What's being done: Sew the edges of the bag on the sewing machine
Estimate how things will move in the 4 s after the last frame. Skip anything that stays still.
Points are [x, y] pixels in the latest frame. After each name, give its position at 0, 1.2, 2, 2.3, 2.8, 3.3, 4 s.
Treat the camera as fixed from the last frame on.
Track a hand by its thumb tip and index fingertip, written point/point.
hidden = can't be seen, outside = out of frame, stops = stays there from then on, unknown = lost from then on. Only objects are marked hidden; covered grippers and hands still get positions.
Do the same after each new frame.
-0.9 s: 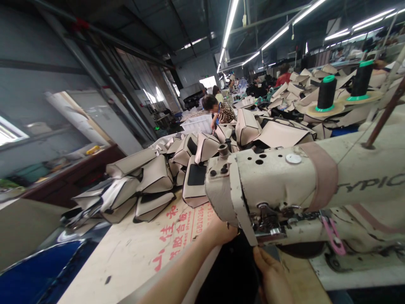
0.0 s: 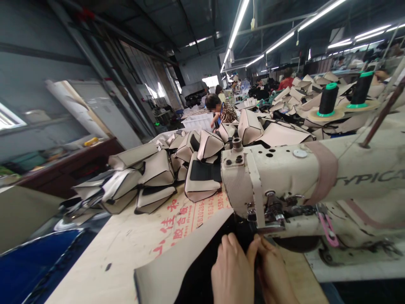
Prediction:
beige bag with black trim and metal clasp: [197, 270] [204, 265] [213, 257] [206, 261] [206, 262] [206, 261] [200, 268]
left hand: [254, 250]/[238, 244] [247, 227]/[244, 240] [246, 230]/[241, 244] [248, 225]/[244, 238] [249, 223]/[246, 236] [249, 225]/[245, 238] [247, 227]/[241, 241]

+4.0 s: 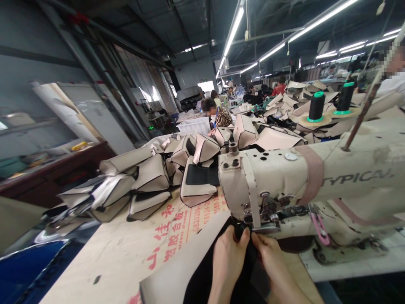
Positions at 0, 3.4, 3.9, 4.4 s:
beige bag with black trim and metal clasp: [199, 270] outside stops

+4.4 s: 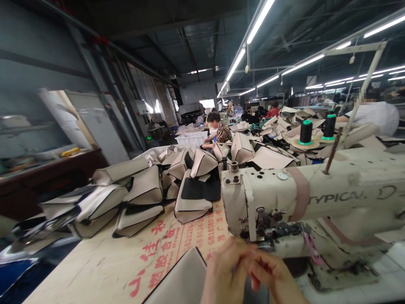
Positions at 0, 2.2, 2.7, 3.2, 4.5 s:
red-handled thread snips: [287, 230] hidden outside [278, 303] [269, 252]

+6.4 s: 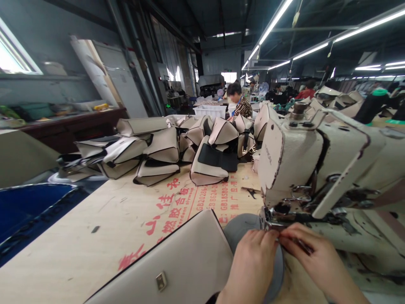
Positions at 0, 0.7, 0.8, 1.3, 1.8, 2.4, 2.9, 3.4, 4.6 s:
red-handled thread snips: [301, 245] [302, 227] stops
left hand: [273, 247]/[283, 238] [260, 218]/[267, 220] [260, 218]/[266, 219] [260, 219]/[266, 222] [261, 219]/[269, 221] [261, 219]/[267, 220] [262, 219]/[267, 223] [262, 221]/[269, 220] [263, 220]/[269, 223]
right hand: [284, 241]/[281, 245] [287, 218]/[294, 224] [288, 218]/[294, 223] [288, 219]/[295, 226] stops

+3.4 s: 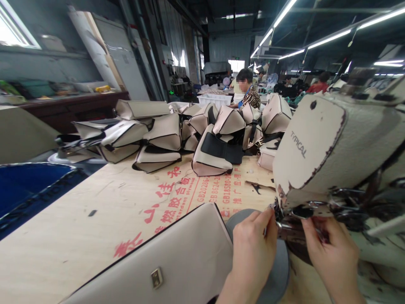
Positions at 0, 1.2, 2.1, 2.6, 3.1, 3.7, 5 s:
red-handled thread snips: [321, 232] [320, 232] [321, 233] [320, 233] [321, 234] [297, 228] [338, 257]
left hand: [271, 220]/[279, 220] [272, 220]/[279, 223] [272, 219]/[280, 222] [272, 219]/[280, 221] [273, 218]/[280, 223] [269, 217]/[276, 220] [288, 233]/[280, 235]
right hand: [303, 221]/[311, 229] [304, 220]/[311, 228] [304, 221]/[311, 226] [304, 221]/[310, 225] [302, 221]/[310, 225] [285, 220]/[290, 218] [309, 254]/[302, 265]

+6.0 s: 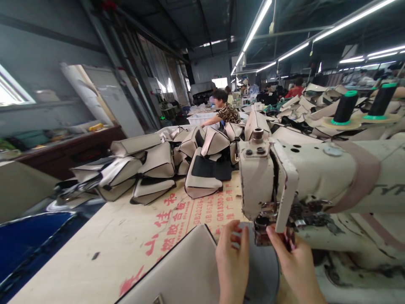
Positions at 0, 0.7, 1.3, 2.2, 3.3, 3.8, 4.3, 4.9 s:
beige bag with black trim and metal clasp: [177, 279] [177, 279] [177, 279] [177, 279] [177, 279] [177, 279] [177, 279] [190, 283]
red-handled thread snips: [289, 240] [282, 237] [272, 239] [261, 264] hidden [266, 269] [282, 260] [341, 218]
left hand: [247, 233]/[244, 228] [256, 251]/[258, 250] [255, 249]/[258, 248] [251, 264]/[250, 260] [231, 231]/[237, 247] [242, 242]/[241, 261] [237, 226]/[240, 233] [189, 250]/[186, 236]
right hand: [270, 231]/[268, 233] [267, 228]/[266, 231] [261, 229]/[263, 235] [263, 263]/[263, 253] unknown

